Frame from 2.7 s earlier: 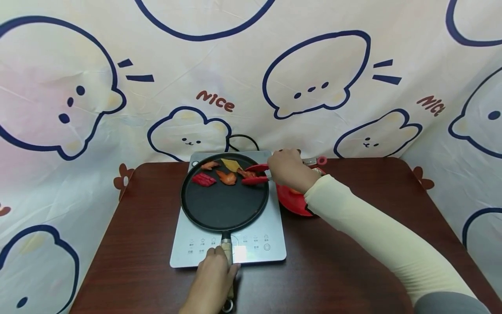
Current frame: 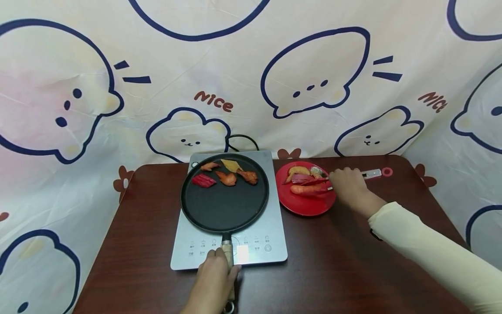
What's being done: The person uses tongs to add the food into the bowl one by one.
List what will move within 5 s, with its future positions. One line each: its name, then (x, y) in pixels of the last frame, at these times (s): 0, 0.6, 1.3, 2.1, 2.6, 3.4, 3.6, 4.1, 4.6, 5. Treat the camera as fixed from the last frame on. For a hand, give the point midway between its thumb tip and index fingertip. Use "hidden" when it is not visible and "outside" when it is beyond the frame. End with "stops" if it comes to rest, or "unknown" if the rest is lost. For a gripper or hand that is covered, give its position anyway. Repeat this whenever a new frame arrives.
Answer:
red and steel tongs: (339, 179) (339, 183) (305, 175) (254, 181) (236, 184) (231, 186) (233, 186) (236, 189) (244, 186) (286, 175)
orange sausage: (305, 189) (303, 192) (264, 182) (217, 190) (202, 192) stops
right hand: (332, 186) (332, 190) (296, 181) (245, 189) (228, 192) (224, 195) (225, 195) (226, 194) (234, 186) (275, 178)

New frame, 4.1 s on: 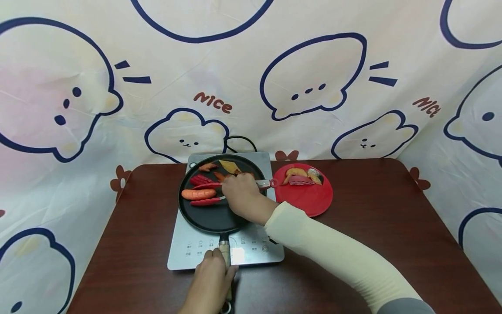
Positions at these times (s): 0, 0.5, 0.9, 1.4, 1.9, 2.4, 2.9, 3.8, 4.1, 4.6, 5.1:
red and steel tongs: (234, 189) (242, 187) (283, 176) (337, 176) (336, 177) (335, 182) (335, 183) (313, 174) (292, 174) (270, 181) (264, 183)
pink meat slice: (300, 181) (300, 181) (300, 181) (300, 181) (300, 181) (300, 181) (301, 185) (273, 175) (250, 178) (234, 188) (230, 190)
right hand: (224, 195) (232, 187) (273, 179) (326, 178) (327, 180) (324, 185) (325, 185) (303, 177) (282, 179) (263, 186) (256, 188)

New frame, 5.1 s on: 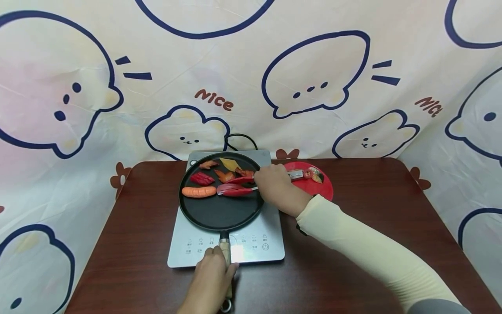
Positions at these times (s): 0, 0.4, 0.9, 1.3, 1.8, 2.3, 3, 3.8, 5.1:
red and steel tongs: (265, 181) (265, 182) (274, 181) (320, 174) (351, 187) (353, 188) (357, 187) (315, 180) (245, 202)
yellowish oyster: (316, 175) (316, 175) (316, 175) (316, 175) (316, 175) (316, 175) (317, 173) (265, 171) (201, 208)
right hand: (257, 187) (257, 187) (264, 185) (307, 176) (341, 193) (343, 194) (346, 193) (303, 182) (235, 208)

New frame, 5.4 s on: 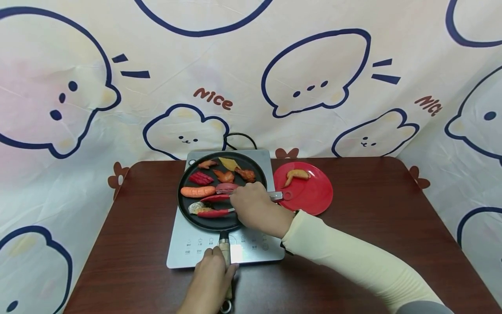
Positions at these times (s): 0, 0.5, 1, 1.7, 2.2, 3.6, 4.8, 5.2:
red and steel tongs: (243, 201) (246, 201) (280, 186) (340, 177) (337, 176) (318, 184) (285, 192) (285, 194)
golden chicken wing: (296, 174) (296, 174) (296, 174) (296, 174) (296, 174) (266, 182) (240, 202) (240, 201)
right hand: (234, 207) (234, 204) (270, 188) (329, 181) (326, 181) (305, 187) (276, 199) (276, 200)

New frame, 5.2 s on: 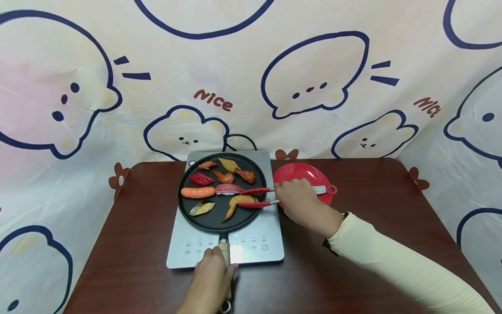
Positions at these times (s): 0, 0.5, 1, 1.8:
red and steel tongs: (285, 194) (295, 194) (325, 198) (337, 208)
right hand: (275, 200) (284, 201) (315, 200) (330, 208)

